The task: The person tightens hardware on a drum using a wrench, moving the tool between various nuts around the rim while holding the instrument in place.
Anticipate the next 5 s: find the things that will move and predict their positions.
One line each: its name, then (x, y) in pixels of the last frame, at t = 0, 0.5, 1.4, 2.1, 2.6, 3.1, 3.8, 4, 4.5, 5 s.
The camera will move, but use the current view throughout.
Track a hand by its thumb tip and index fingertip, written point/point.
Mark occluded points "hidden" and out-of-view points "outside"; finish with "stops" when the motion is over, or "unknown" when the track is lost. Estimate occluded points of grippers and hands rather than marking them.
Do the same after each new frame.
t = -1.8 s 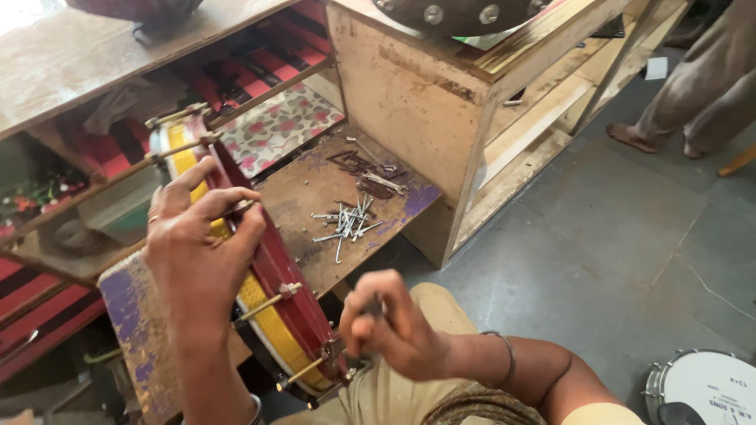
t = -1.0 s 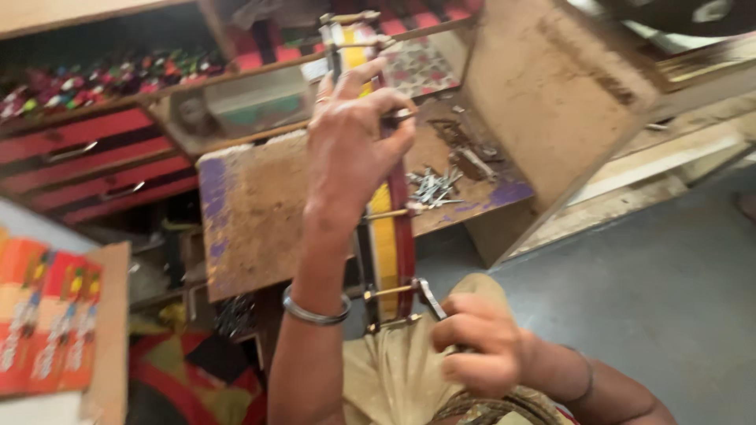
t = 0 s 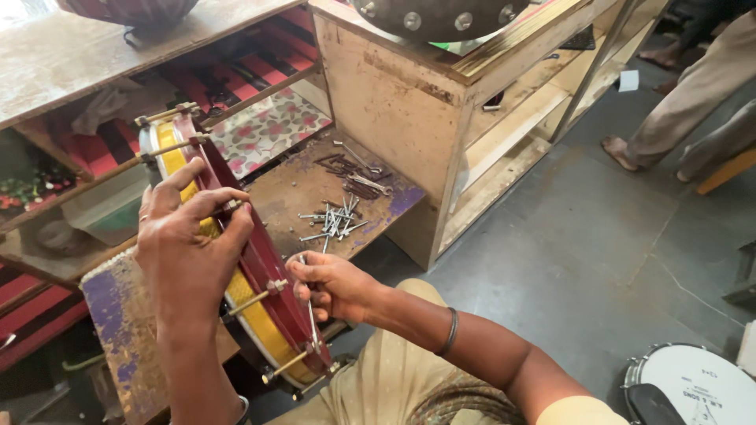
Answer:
yellow and maroon drum: (236, 254) (237, 240) (231, 247) (228, 239) (204, 249) (202, 259) (222, 251) (228, 250) (230, 243) (229, 250)
steel open-ended wrench: (308, 302) (304, 294) (320, 278) (300, 296) (311, 320) (313, 368) (382, 274) (391, 272) (361, 325) (338, 317)
left hand: (245, 209)/(240, 188) (249, 198)/(241, 183) (244, 190)/(232, 178) (225, 196)/(215, 178) (189, 227)/(178, 209) (189, 213)/(178, 192) (210, 178)/(198, 163) (215, 175)/(208, 168) (219, 173)/(208, 165) (234, 180)/(225, 171)
right hand: (296, 262)/(293, 269) (288, 257)/(280, 262) (297, 251)/(297, 253) (291, 258)/(292, 259) (328, 315)/(315, 304) (338, 363)/(322, 352) (418, 306)/(392, 269) (394, 297)/(393, 281) (376, 349)/(370, 335) (348, 331)/(346, 316)

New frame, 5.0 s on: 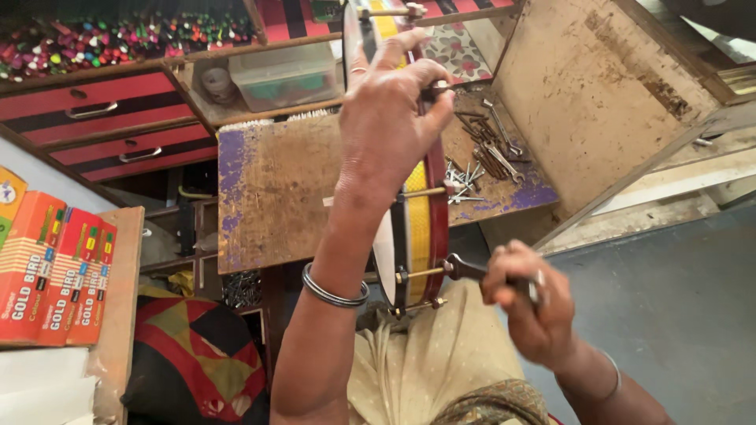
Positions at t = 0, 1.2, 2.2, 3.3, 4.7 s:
steel open-ended wrench: (491, 276) (493, 316) (500, 255) (492, 299) (519, 299)
right hand: (502, 296)/(495, 279) (492, 354)/(496, 326) (510, 252)/(505, 248) (491, 328)/(485, 303) (534, 325)/(518, 301)

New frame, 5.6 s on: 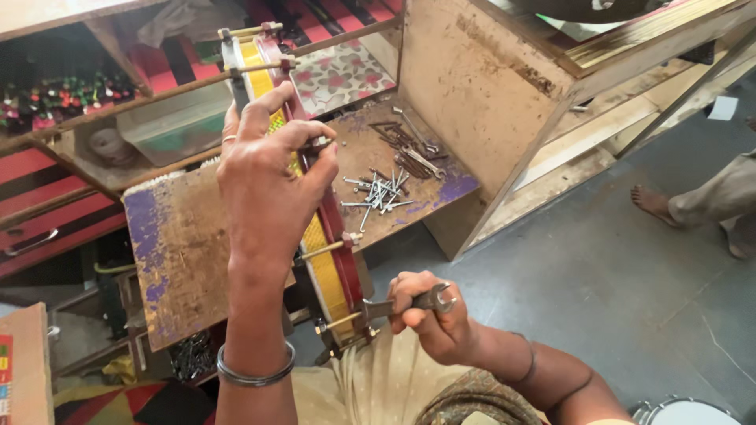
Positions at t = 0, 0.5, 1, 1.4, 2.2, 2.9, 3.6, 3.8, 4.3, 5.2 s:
yellow and maroon drum: (301, 195) (302, 192) (302, 195) (301, 200) (308, 213) (298, 204) stops
steel open-ended wrench: (408, 305) (374, 281) (457, 259) (409, 277) (405, 241) (376, 204) (359, 201) (363, 200) (418, 219) (403, 245)
left hand: (330, 151)/(324, 131) (332, 164)/(326, 144) (341, 154)/(333, 134) (339, 154)/(330, 136) (344, 179)/(337, 163) (337, 175)/(329, 159) (338, 176)/(329, 159) (334, 175)/(326, 154) (329, 165)/(325, 147) (334, 166)/(327, 149)
right hand: (409, 319)/(399, 310) (378, 249)/(381, 261) (471, 279)/(457, 246) (406, 310)/(405, 274) (411, 246)/(401, 246) (382, 174)/(376, 197) (356, 167)/(358, 190) (361, 169)/(364, 194) (423, 214)/(415, 206) (387, 253)/(384, 242)

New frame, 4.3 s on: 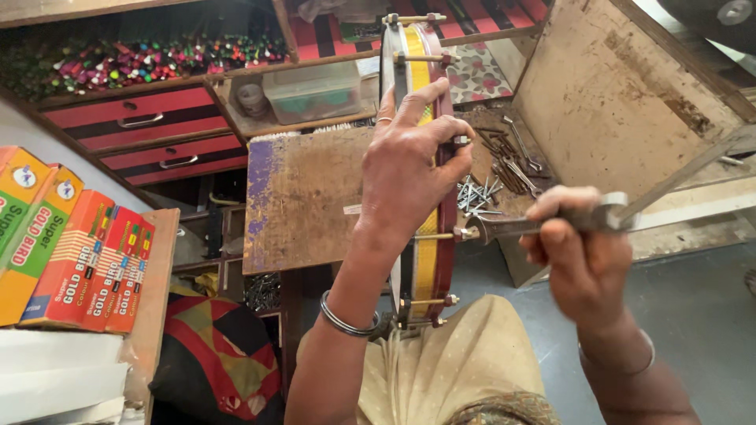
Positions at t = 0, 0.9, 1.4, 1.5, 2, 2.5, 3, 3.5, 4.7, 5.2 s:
steel open-ended wrench: (546, 224) (524, 246) (550, 191) (570, 211) (490, 290) (485, 291) (513, 281) (540, 280) (538, 221) (578, 194)
left hand: (466, 150)/(467, 131) (470, 151)/(469, 134) (468, 151)/(470, 134) (466, 147)/(464, 128) (473, 144)/(473, 128) (484, 150)/(486, 132) (461, 149)/(462, 129) (462, 148)/(464, 128) (474, 148)/(474, 132) (476, 154)/(478, 136)
right hand: (555, 221)/(544, 211) (507, 248)/(502, 238) (557, 183)/(535, 185) (576, 218)/(551, 211) (468, 316)/(476, 281) (455, 305)/(469, 279) (506, 296)/(498, 283) (522, 280)/(505, 263) (548, 213)/(563, 199) (593, 183)/(618, 168)

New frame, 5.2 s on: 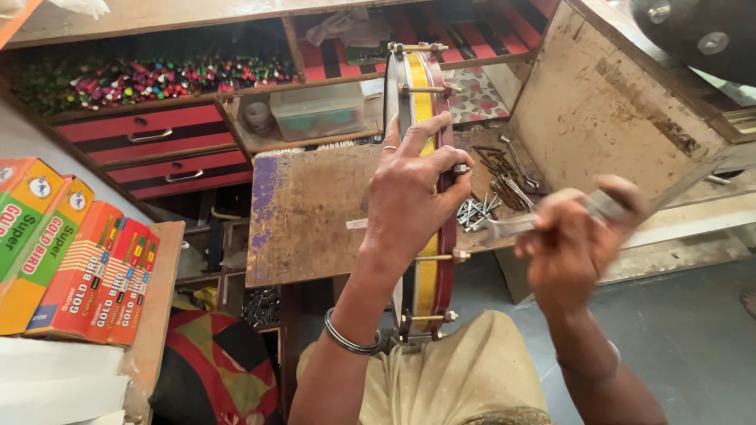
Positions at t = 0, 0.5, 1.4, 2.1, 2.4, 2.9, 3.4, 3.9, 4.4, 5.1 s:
steel open-ended wrench: (561, 217) (505, 287) (537, 219) (530, 268) (494, 230) (561, 263) (502, 300) (525, 308) (480, 303) (481, 216)
left hand: (465, 180)/(467, 163) (466, 175)/(465, 158) (467, 180)/(467, 166) (467, 179)/(469, 164) (466, 194)/(464, 180) (457, 183)/(460, 169) (461, 182)/(462, 168) (460, 182)/(462, 168) (463, 181)/(463, 165) (471, 186)/(467, 169)
right hand: (574, 207)/(596, 193) (498, 302)/(527, 309) (560, 202)/(581, 184) (514, 275)/(534, 288) (511, 212)/(526, 182) (572, 260)/(608, 236) (495, 326)/(525, 337) (555, 312)/(526, 287) (464, 338)/(479, 361) (479, 190)/(475, 157)

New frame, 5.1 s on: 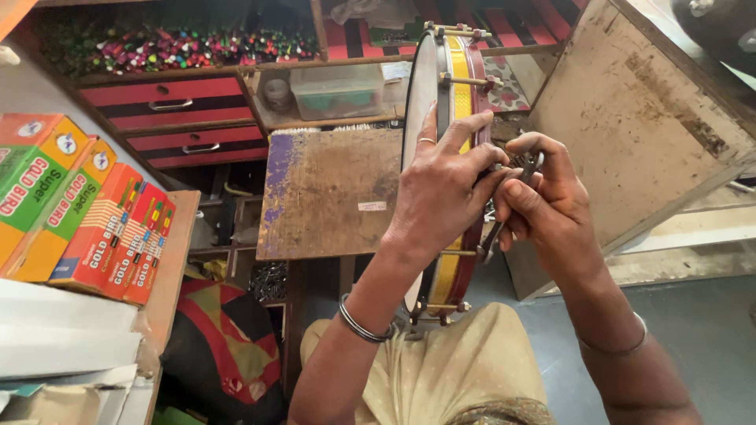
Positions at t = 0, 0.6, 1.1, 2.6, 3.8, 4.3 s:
yellow and maroon drum: (446, 177) (440, 200) (433, 193) (448, 192) (450, 199) (442, 195)
steel open-ended wrench: (510, 207) (487, 257) (556, 255) (558, 256) (519, 264) (530, 348)
left hand: (503, 175)/(502, 156) (527, 116)/(489, 53) (485, 110)/(439, 33) (494, 112)/(464, 37) (490, 116)/(468, 44) (487, 112)/(459, 39)
right hand: (512, 179)/(512, 144) (477, 248)/(470, 215) (547, 246)/(564, 217) (557, 245)/(572, 209) (519, 252)/(521, 212) (522, 364)/(548, 394)

